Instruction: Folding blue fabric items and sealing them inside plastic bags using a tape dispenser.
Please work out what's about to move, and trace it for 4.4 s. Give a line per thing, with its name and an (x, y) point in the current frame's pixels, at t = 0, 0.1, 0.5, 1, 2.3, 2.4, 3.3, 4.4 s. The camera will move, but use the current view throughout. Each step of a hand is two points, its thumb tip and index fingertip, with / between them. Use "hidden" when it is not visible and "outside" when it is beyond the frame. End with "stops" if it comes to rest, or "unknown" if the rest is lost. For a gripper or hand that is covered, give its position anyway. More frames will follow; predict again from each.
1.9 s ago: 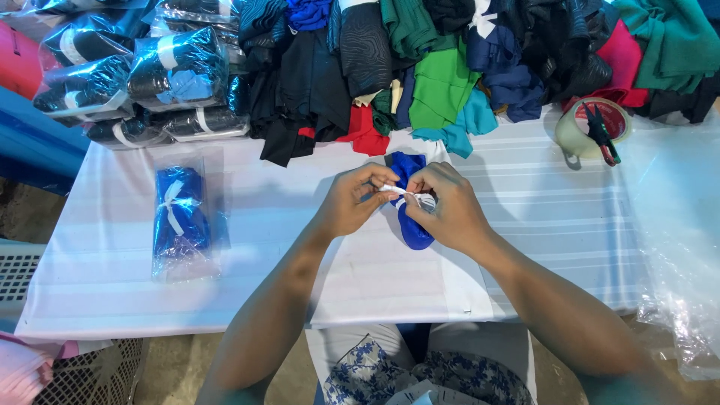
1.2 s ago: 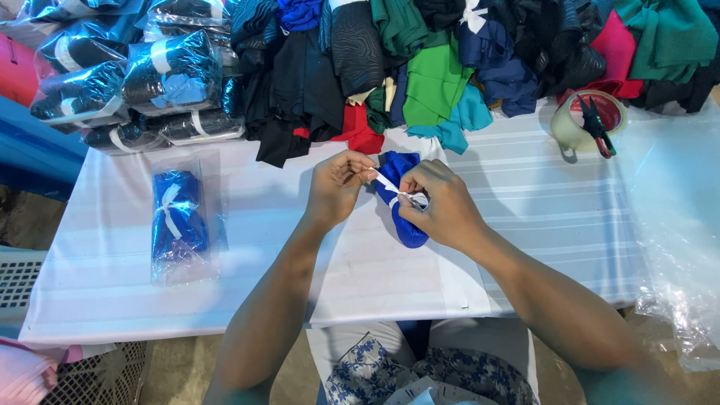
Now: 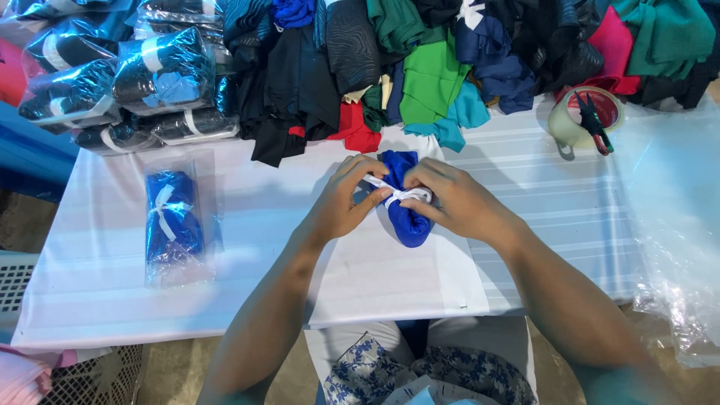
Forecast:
blue fabric roll tied with white strip: (406, 199) (406, 198) (408, 197) (400, 188) (401, 181) (400, 180) (401, 178) (405, 205)
left hand: (392, 187)/(391, 176) (389, 189)/(391, 187) (389, 199)/(399, 171) (385, 179)/(390, 170) (391, 203)/(381, 172) (386, 198)/(377, 171) (388, 194)/(383, 159) (378, 169)/(377, 164)
right hand: (405, 199)/(406, 191) (411, 192)/(416, 194) (414, 230)/(419, 196) (415, 201)/(414, 173) (412, 188)/(415, 166) (413, 188)/(413, 161) (423, 160)/(416, 152) (400, 166)/(401, 158)

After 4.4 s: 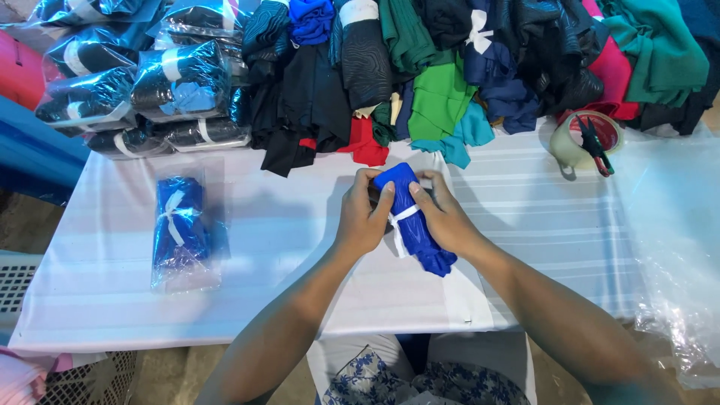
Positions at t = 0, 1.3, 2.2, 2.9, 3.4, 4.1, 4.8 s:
blue fabric roll tied with white strip: (414, 218) (405, 202) (429, 189) (444, 187) stops
blue fabric roll tied with white bow: (180, 223) (180, 223) (185, 215) (350, 223) (336, 217) (293, 223) (237, 238)
clear plastic bag: (188, 231) (188, 231) (194, 231) (355, 235) (345, 234) (337, 237) (313, 249)
left hand: (388, 182)/(387, 178) (373, 171)/(377, 179) (214, 201)/(149, 187) (377, 220)/(346, 173) (344, 216)/(304, 162) (306, 225)/(273, 179) (280, 217)/(257, 185)
right hand: (410, 180)/(410, 173) (402, 199)/(411, 187) (425, 202)/(428, 172) (390, 244)/(390, 238) (388, 251)/(373, 229) (377, 253)/(368, 217) (383, 256)/(366, 220)

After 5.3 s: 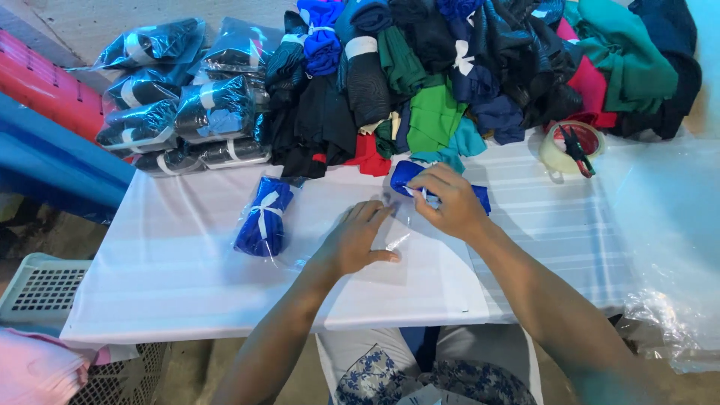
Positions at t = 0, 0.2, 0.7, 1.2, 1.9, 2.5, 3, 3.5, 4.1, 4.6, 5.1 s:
blue fabric roll tied with white strip: (439, 189) (432, 183) (437, 179) (444, 165) (405, 202) (420, 228) (389, 219) (377, 221) (375, 230) (368, 226) (351, 223)
blue fabric roll tied with white bow: (264, 216) (264, 216) (264, 216) (264, 216) (264, 216) (264, 216) (264, 216) (293, 207) (311, 204) (302, 190) (307, 190)
clear plastic bag: (326, 231) (323, 226) (320, 221) (327, 203) (333, 209) (341, 211) (349, 208) (358, 215) (365, 219) stops
left hand: (399, 259)/(392, 210) (405, 236)/(405, 204) (399, 203)/(401, 202) (378, 171)/(381, 166) (396, 181)/(397, 179) (408, 191)/(413, 187) (413, 194)/(420, 189) (305, 186)/(270, 173) (322, 182)/(295, 167) (426, 239)/(427, 199) (454, 246)/(466, 232)
right hand: (411, 191)/(406, 189) (422, 202)/(418, 157) (432, 187)/(427, 155) (439, 175)/(434, 137) (414, 221)/(418, 188) (411, 217)/(403, 203) (397, 214)/(399, 217) (399, 245)/(370, 221) (387, 258)/(390, 234) (380, 248)/(377, 234) (377, 248)/(367, 228)

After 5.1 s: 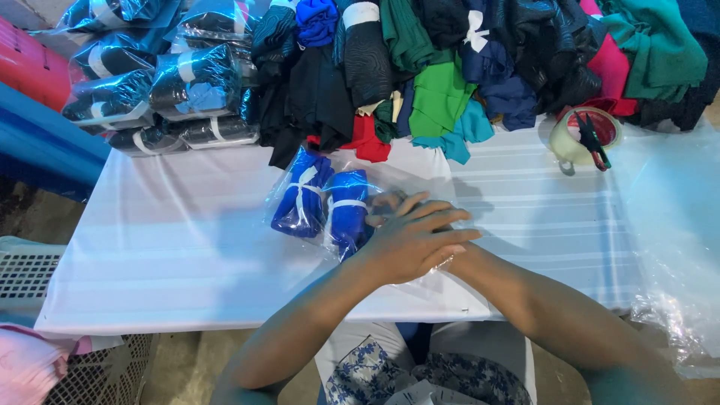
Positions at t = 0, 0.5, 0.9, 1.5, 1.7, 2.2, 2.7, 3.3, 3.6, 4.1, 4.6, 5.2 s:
blue fabric roll tied with white bow: (302, 194) (301, 205) (312, 207) (314, 209) (313, 209) (314, 211) (308, 214) stops
clear plastic bag: (366, 216) (368, 225) (382, 233) (393, 240) (394, 240) (394, 236) stops
left hand: (461, 251)/(475, 235) (464, 239)/(498, 227) (495, 271)/(523, 261) (334, 177)/(342, 165) (334, 172)/(342, 162) (332, 170)/(340, 162) (331, 170)/(340, 163) (331, 172)/(340, 164) (332, 170)/(340, 164) (332, 171)/(339, 164) (328, 169)/(337, 164) (317, 167)/(337, 161)
right hand: (376, 247)/(365, 224) (366, 257)/(347, 237) (366, 248)/(343, 234) (370, 266)/(371, 267) (370, 273)/(361, 261) (358, 265)/(367, 258) (372, 268)/(329, 245) (336, 244)/(340, 233) (348, 236)/(355, 229) (351, 256)/(346, 230) (345, 229)/(335, 228) (375, 265)/(360, 229)

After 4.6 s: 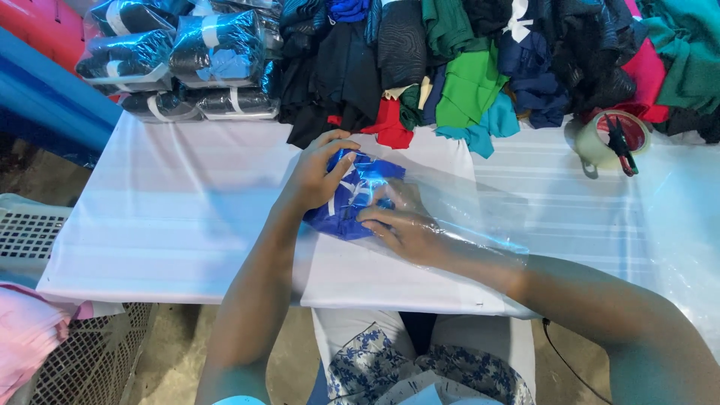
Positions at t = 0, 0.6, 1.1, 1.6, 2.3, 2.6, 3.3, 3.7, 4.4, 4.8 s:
blue fabric roll tied with white strip: (370, 199) (372, 201) (370, 200) (370, 204) (369, 203) (369, 204) (370, 203) (369, 214) (433, 156) (424, 165)
blue fabric roll tied with white bow: (334, 194) (335, 191) (334, 194) (337, 195) (336, 197) (336, 198) (338, 201) (346, 213) (429, 186) (420, 193)
clear plastic bag: (415, 223) (416, 222) (415, 222) (418, 225) (419, 222) (418, 223) (421, 212) (420, 225) (450, 92) (427, 107)
left hand: (352, 150)/(360, 145) (342, 146)/(361, 143) (342, 151)/(362, 146) (346, 152)/(364, 146) (348, 152)/(364, 144) (348, 153)/(364, 145) (395, 154)/(402, 144) (420, 184)/(410, 173) (380, 115)/(377, 139) (379, 136)/(378, 143)
right hand: (368, 213)/(356, 211) (393, 251)/(380, 214) (368, 247)/(365, 207) (393, 214)/(385, 207) (388, 218)/(381, 197) (384, 236)/(364, 203) (410, 248)/(391, 210) (470, 245)/(452, 231) (487, 137)/(468, 116) (494, 137)/(477, 167)

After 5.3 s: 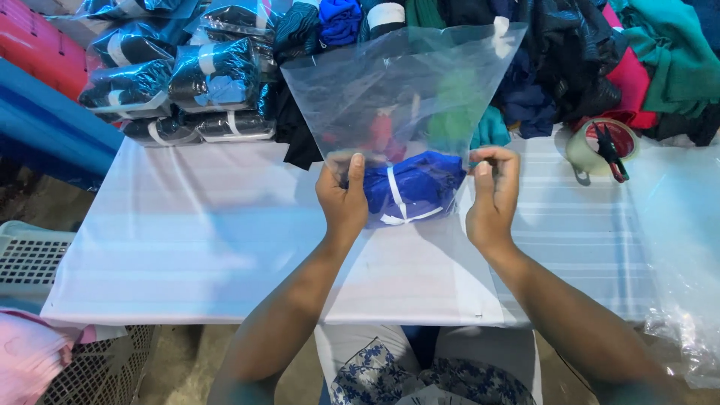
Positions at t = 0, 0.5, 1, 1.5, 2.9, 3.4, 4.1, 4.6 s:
blue fabric roll tied with white strip: (412, 182) (415, 185) (417, 188) (425, 179) (418, 210) (418, 206) (415, 198) (422, 170)
blue fabric roll tied with white bow: (409, 209) (414, 210) (414, 213) (417, 208) (417, 235) (417, 232) (412, 227) (420, 193)
clear plastic bag: (407, 124) (417, 138) (411, 121) (429, 114) (417, 183) (416, 185) (415, 198) (422, 174)
left hand: (358, 152)/(363, 165) (361, 159)/(364, 172) (352, 162)/(367, 177) (349, 150)/(366, 160) (356, 180)/(363, 199) (362, 179)/(362, 192) (363, 187)/(368, 187) (377, 173)/(370, 172)
right hand: (486, 160)/(478, 154) (473, 156)/(481, 157) (478, 154)/(470, 171) (502, 132)/(487, 144) (463, 171)/(451, 196) (456, 175)/(447, 191) (450, 193)/(447, 189) (467, 172)/(471, 167)

